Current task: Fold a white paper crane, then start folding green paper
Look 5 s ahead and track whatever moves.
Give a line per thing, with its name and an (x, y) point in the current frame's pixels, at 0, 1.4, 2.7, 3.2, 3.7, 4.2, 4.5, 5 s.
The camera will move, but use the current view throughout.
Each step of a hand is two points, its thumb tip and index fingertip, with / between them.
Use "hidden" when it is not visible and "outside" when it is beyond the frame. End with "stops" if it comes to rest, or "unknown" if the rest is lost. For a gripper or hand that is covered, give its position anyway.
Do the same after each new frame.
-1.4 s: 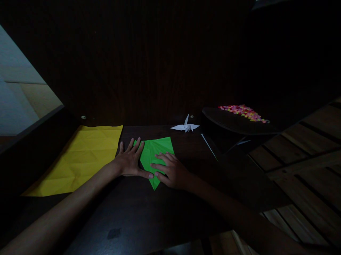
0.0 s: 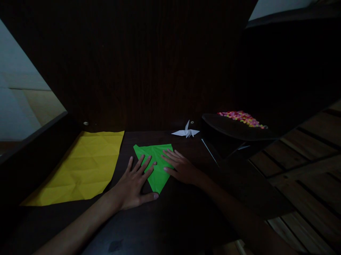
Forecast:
left hand: (157, 197)/(158, 164) (153, 192)/(160, 172) unknown
right hand: (165, 170)/(160, 156) (162, 181)/(162, 179) (162, 189)/(161, 189) (158, 186)/(159, 187) (158, 185)/(156, 186) (154, 181)/(154, 182) stops

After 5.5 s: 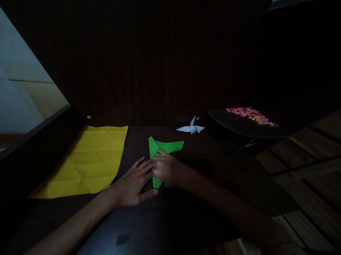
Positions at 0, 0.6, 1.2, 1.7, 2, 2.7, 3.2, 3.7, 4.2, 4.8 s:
left hand: (157, 194)/(163, 172) (156, 191)/(161, 173) (155, 189)/(162, 173) (158, 190)/(163, 173) (159, 192)/(163, 171) (159, 190)/(164, 161) (158, 192)/(166, 170) (157, 195)/(166, 167) (154, 195)/(166, 170) (155, 196)/(167, 175)
right hand: (155, 178)/(157, 177) (156, 179)/(157, 175) (156, 179)/(156, 176) (156, 178)/(156, 175) (157, 180)/(154, 168) (173, 168)/(168, 161) (182, 164)/(175, 161) (183, 157)/(179, 155) (186, 157)/(182, 156) (182, 145)/(179, 144)

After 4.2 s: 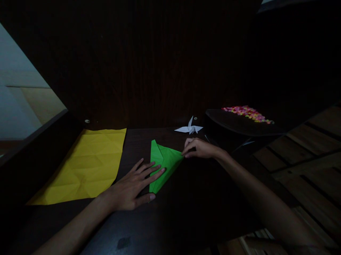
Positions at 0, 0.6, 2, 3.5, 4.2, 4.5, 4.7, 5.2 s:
left hand: (154, 197)/(165, 171) (155, 198)/(166, 176) (161, 189)/(162, 171) (162, 190)/(162, 169) (162, 189)/(159, 161) stops
right hand: (185, 157)/(181, 156) (181, 146)/(178, 145) (160, 175)/(156, 164) (161, 174)/(156, 162) (161, 174)/(155, 162) (161, 174)/(155, 161) (160, 175)/(156, 161) (156, 176)/(156, 162)

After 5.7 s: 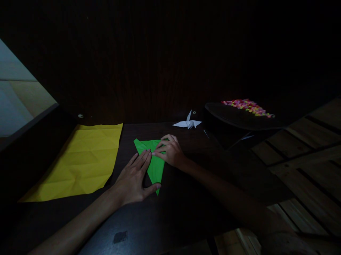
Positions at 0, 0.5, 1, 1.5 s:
left hand: (159, 186)/(155, 155) (158, 186)/(161, 165) stops
right hand: (152, 154)/(153, 153) (152, 152)/(152, 150) (161, 170)/(161, 158) (163, 187)/(157, 184)

